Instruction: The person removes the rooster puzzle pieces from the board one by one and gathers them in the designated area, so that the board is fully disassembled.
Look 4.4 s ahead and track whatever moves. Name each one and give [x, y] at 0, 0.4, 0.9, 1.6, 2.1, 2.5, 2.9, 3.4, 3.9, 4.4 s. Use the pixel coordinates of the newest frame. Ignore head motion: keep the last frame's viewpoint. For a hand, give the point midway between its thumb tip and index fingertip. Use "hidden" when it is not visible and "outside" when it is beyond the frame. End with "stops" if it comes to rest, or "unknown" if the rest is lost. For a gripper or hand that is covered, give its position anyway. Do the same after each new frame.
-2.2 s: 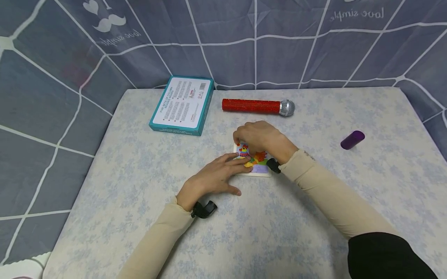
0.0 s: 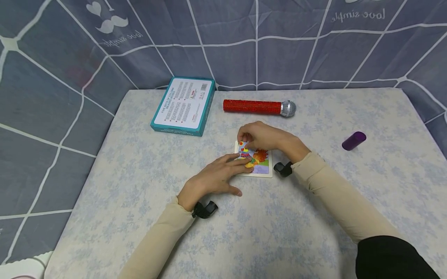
jigsaw piece with sun and rooster head: [243, 146] [245, 143] [278, 146] [282, 149] stops
blue jigsaw piece with red marks: hidden [253, 149] [253, 149] [253, 149] [253, 149] [253, 149] [253, 149] [253, 148] [253, 151] [267, 150]
right hand: [241, 145] [243, 141] [275, 141] [279, 145] [281, 147] [273, 143] [256, 144] [252, 149] [252, 148] [266, 146]

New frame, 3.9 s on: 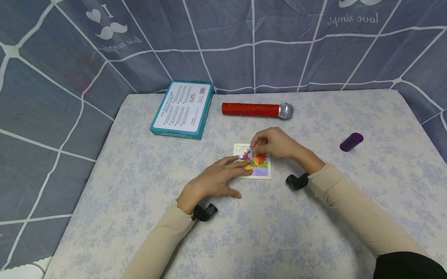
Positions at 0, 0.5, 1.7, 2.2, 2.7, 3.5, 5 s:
blue jigsaw piece with red marks: [251, 153] [266, 152] [295, 153] [294, 153] hidden hidden hidden
right hand: [251, 150] [265, 148] [294, 149] [286, 143] [261, 147] [259, 154] [259, 151]

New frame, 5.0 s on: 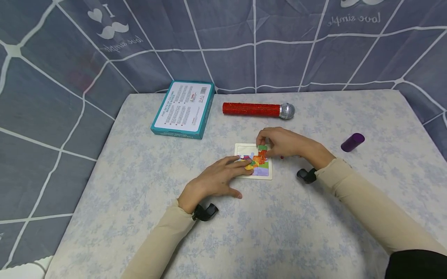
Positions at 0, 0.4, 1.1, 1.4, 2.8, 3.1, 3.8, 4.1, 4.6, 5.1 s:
green and orange tail jigsaw piece: [263, 151] [263, 149] [307, 152] [314, 153] stops
right hand: [259, 151] [259, 144] [302, 143] [309, 147] [305, 143] [280, 147] [244, 159] stops

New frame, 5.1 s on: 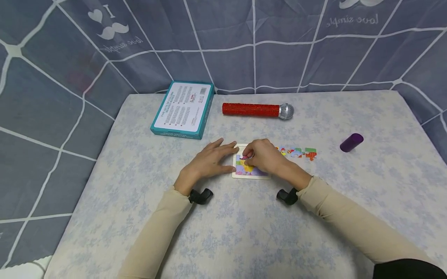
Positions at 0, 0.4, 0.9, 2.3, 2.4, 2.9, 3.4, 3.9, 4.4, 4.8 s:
lavender and green jigsaw piece: [241, 160] [242, 159] [242, 159] [281, 166] [281, 166] [281, 166] [281, 165] [281, 166] hidden hidden
right hand: [241, 160] [242, 160] [242, 159] [283, 165] [283, 165] [283, 164] [284, 164] [282, 160] [261, 156] [254, 159]

